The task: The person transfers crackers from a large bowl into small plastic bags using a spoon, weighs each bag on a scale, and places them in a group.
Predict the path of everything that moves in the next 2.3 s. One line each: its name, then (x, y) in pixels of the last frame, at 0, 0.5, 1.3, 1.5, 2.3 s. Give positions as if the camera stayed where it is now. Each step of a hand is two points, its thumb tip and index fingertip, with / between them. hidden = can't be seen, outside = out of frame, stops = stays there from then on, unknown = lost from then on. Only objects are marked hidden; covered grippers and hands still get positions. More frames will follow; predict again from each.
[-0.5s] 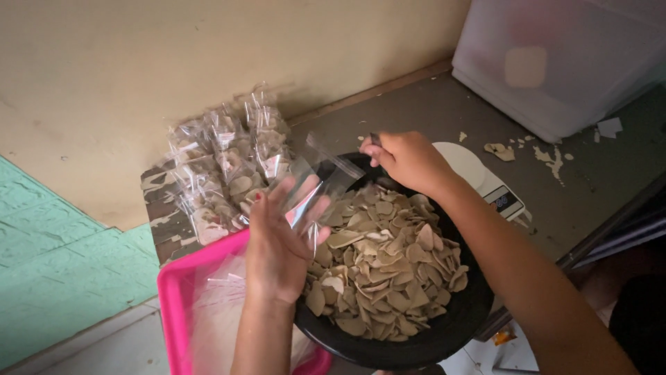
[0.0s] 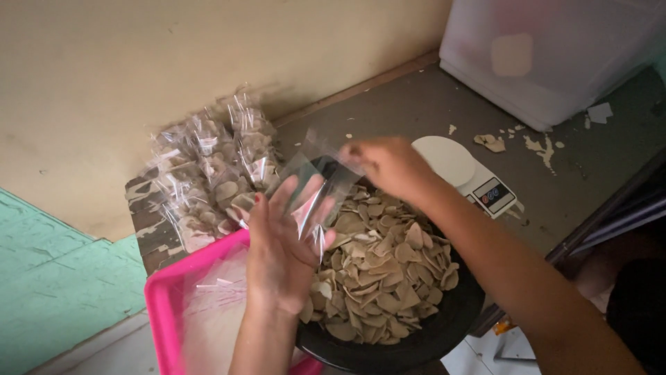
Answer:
small clear empty plastic bag: (311, 192) (298, 183) (290, 180) (290, 182) (273, 180)
left hand: (256, 195)/(297, 182) (242, 197)/(278, 182) (237, 198)/(270, 183) (237, 198)/(272, 183) (225, 199)/(256, 184)
right hand: (360, 155)/(341, 158) (369, 129)/(358, 135) (353, 134)/(345, 140) (346, 141)/(339, 148) (353, 149)/(344, 158)

